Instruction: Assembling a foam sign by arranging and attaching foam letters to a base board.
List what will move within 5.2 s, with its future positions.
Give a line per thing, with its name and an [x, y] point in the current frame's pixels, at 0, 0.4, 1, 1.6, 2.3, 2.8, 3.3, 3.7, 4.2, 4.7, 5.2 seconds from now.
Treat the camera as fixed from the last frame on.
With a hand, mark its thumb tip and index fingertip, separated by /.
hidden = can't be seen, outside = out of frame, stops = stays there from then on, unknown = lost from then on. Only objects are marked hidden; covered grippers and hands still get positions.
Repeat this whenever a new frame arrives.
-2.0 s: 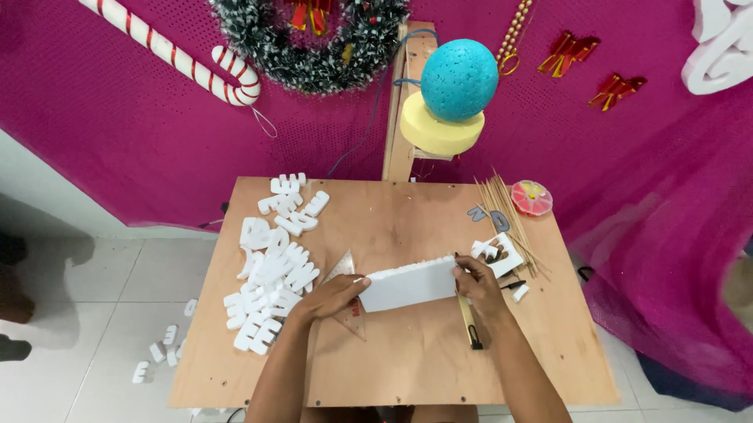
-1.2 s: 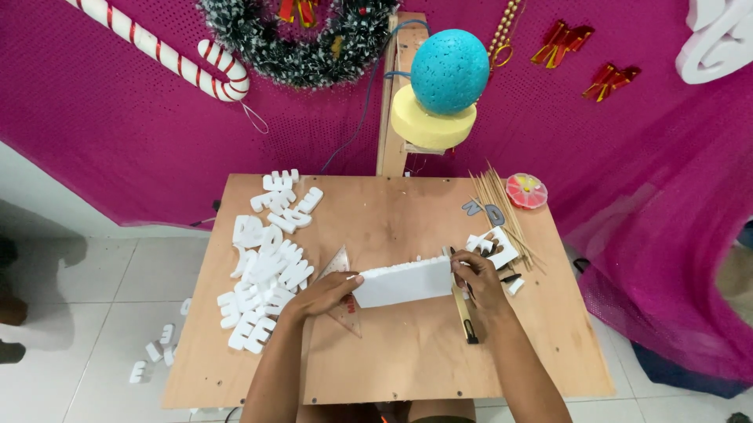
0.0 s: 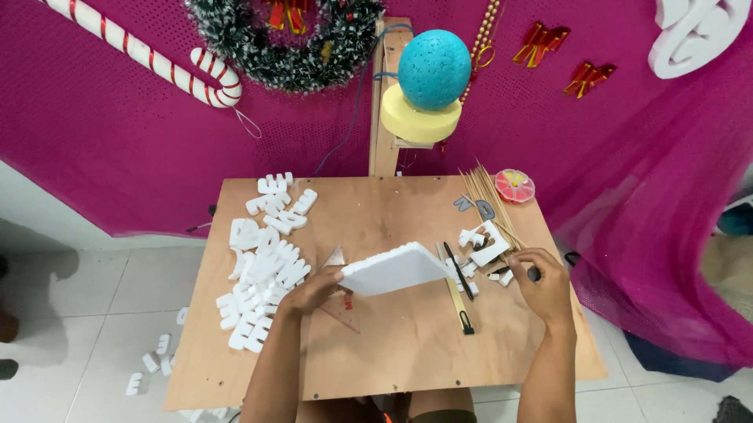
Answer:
white rectangular foam board: [394, 270] [418, 292] [396, 297] [396, 284] stops
grey letter W template: [533, 274] [437, 335] [422, 280] [420, 271] [378, 289] [372, 291] stops
left hand: [344, 275]/[362, 272] [365, 298]/[393, 291] [366, 282]/[371, 259] [365, 292]/[368, 268] [361, 320]/[360, 272] [358, 322]/[360, 273] [359, 323]/[360, 272] [362, 291]/[361, 271] [353, 281]/[357, 269] [363, 299]/[367, 288] [362, 300]/[369, 288]
right hand: [510, 260]/[510, 263] [418, 334]/[416, 321] [405, 296]/[418, 291] [425, 261]/[414, 259] [393, 292]/[388, 279] [384, 306]/[378, 284] [381, 306]/[374, 281] [382, 306]/[376, 282] [382, 303]/[376, 290] stops

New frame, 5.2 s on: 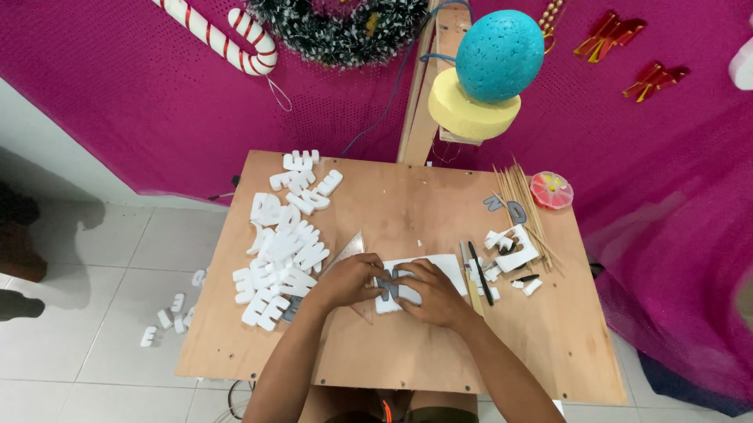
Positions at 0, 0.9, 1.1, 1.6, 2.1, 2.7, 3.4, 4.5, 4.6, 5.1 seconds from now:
black pen: [480, 273] [478, 259] [479, 258] [505, 243] [491, 249] [516, 245] [514, 243] [515, 264] [513, 260] [432, 247]
right hand: [398, 300]/[394, 284] [471, 253]/[478, 253] [472, 251]/[480, 252] [531, 229]/[527, 231] [501, 231]/[507, 223] [497, 251]/[504, 238] [503, 241]/[503, 230] [527, 232]/[512, 248] [530, 231]/[513, 241] [426, 250]/[429, 246]

